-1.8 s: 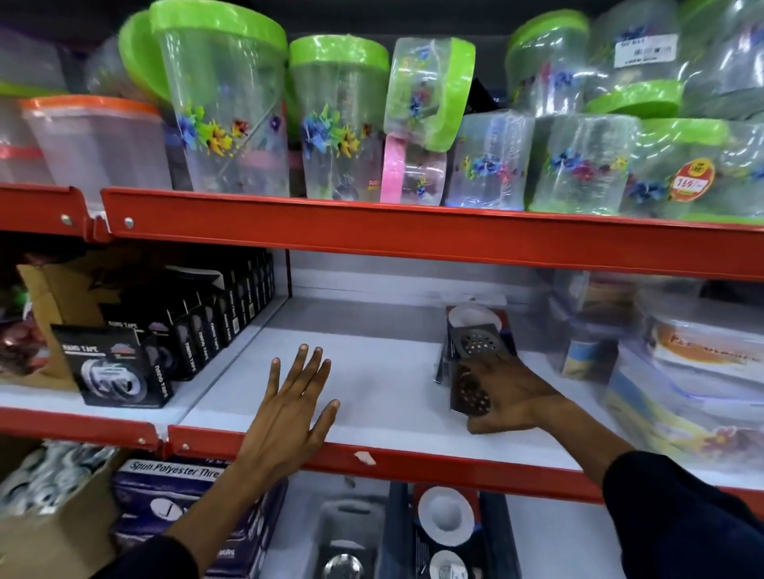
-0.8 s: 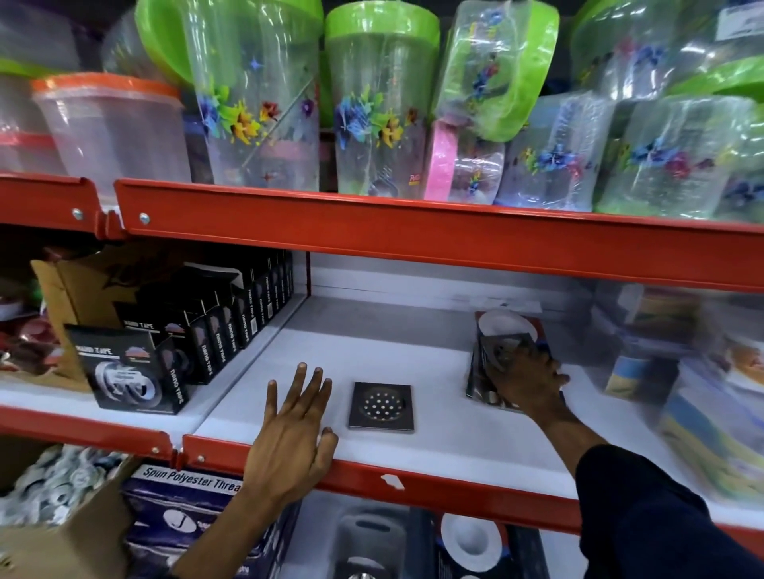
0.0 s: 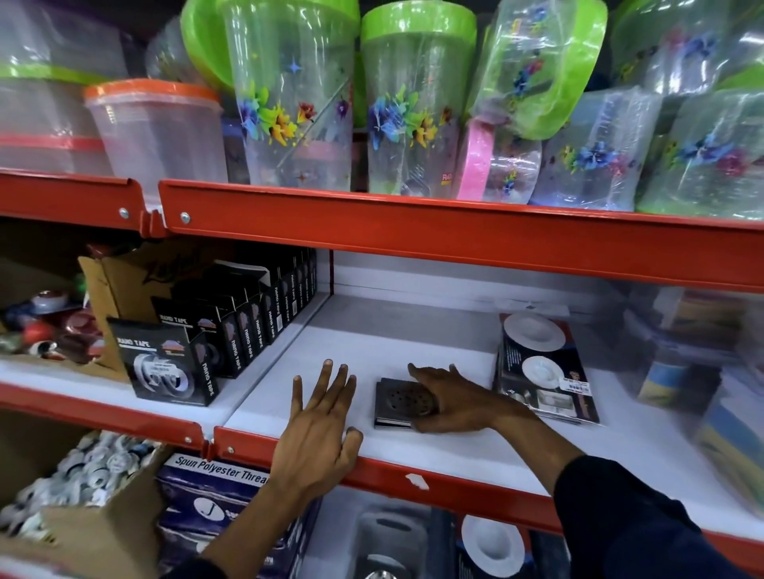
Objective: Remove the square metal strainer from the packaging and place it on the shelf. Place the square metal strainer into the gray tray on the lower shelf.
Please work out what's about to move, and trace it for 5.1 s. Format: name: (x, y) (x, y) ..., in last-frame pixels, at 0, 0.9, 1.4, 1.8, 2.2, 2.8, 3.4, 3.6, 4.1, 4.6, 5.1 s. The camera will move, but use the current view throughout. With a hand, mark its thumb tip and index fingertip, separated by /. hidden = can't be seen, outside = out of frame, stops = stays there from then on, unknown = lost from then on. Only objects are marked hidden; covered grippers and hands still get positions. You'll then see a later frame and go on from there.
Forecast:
square metal strainer: (405, 406) (405, 406) (405, 406) (405, 406) (405, 406) (405, 406) (405, 406) (405, 406) (405, 406) (399, 405) (398, 422)
square metal strainer: (407, 400) (413, 403) (413, 403) (410, 403) (406, 403) (402, 396) outside outside outside outside outside
packet of round white strainers: (541, 364) (547, 363) (562, 405) stops
left hand: (354, 427)/(351, 376) (535, 399)/(524, 384) (547, 460)/(543, 433) (461, 415)/(455, 383) (342, 412)/(347, 379) (336, 420)/(341, 382) (336, 424)/(338, 391) stops
right hand: (413, 425)/(411, 363) (595, 396)/(603, 387) (599, 469)/(603, 475) (526, 441)/(535, 386) (402, 433)/(399, 384) (392, 428)/(395, 375) outside/(365, 560) outside/(376, 534) outside/(363, 550) (392, 425)/(405, 379) (388, 468)/(401, 382)

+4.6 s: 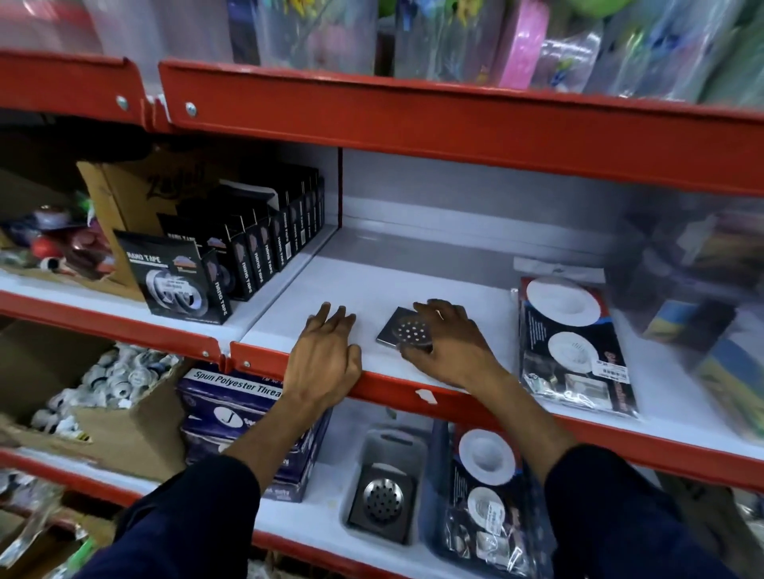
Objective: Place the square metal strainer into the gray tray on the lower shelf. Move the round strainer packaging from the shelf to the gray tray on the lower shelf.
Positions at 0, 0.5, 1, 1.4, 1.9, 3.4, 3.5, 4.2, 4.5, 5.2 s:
square metal strainer: (409, 331) (410, 342) (390, 483) (383, 496) (386, 502) stops
packet of round white strainers: (571, 340) (571, 340) (571, 340) (571, 340) (571, 340) (548, 475) (535, 502) (510, 503) (522, 514) (522, 514)
packet of round white strainers: hidden hidden hidden hidden hidden (644, 375) (644, 375) (644, 375) (644, 375) (602, 348)
left hand: (351, 344)/(348, 316) (350, 346)/(345, 319) (347, 346)/(347, 318) (347, 347)/(346, 319) (358, 348)/(357, 312) (486, 544)/(481, 517) (476, 573)/(472, 548) (463, 508)/(456, 492) (508, 492)/(521, 470) (539, 346)/(533, 351)
right hand: (403, 347)/(417, 306) (401, 382)/(416, 305) (384, 525)/(386, 454) (375, 517)/(385, 450) (439, 394)/(449, 341) (607, 578)/(586, 537) outside/(572, 572) (559, 553)/(561, 526) (603, 486)/(592, 456) (641, 368)/(641, 353)

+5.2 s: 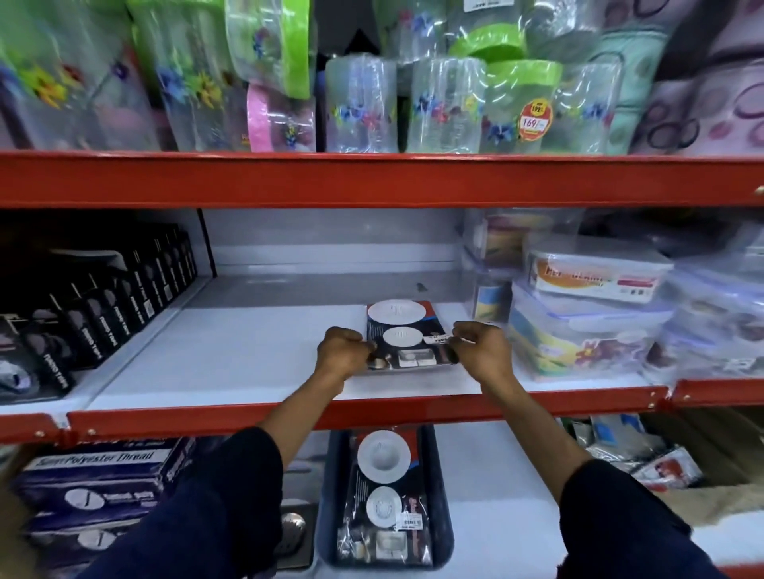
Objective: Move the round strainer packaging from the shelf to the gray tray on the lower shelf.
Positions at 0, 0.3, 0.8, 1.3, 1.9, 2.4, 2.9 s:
packet of round white strainers: (403, 333) (404, 366) (389, 523) (387, 502) (383, 492) stops
left hand: (375, 345)/(371, 350) (361, 388)/(365, 372) outside/(339, 558) (344, 544)/(344, 515) (362, 526)/(354, 503) (307, 516)/(322, 500) (280, 544)/(295, 536)
right hand: (452, 343)/(453, 332) (460, 375)/(458, 365) (454, 574)/(446, 561) (434, 538)/(435, 520) (424, 523)/(422, 510) (380, 533)/(377, 495) (360, 539)/(370, 516)

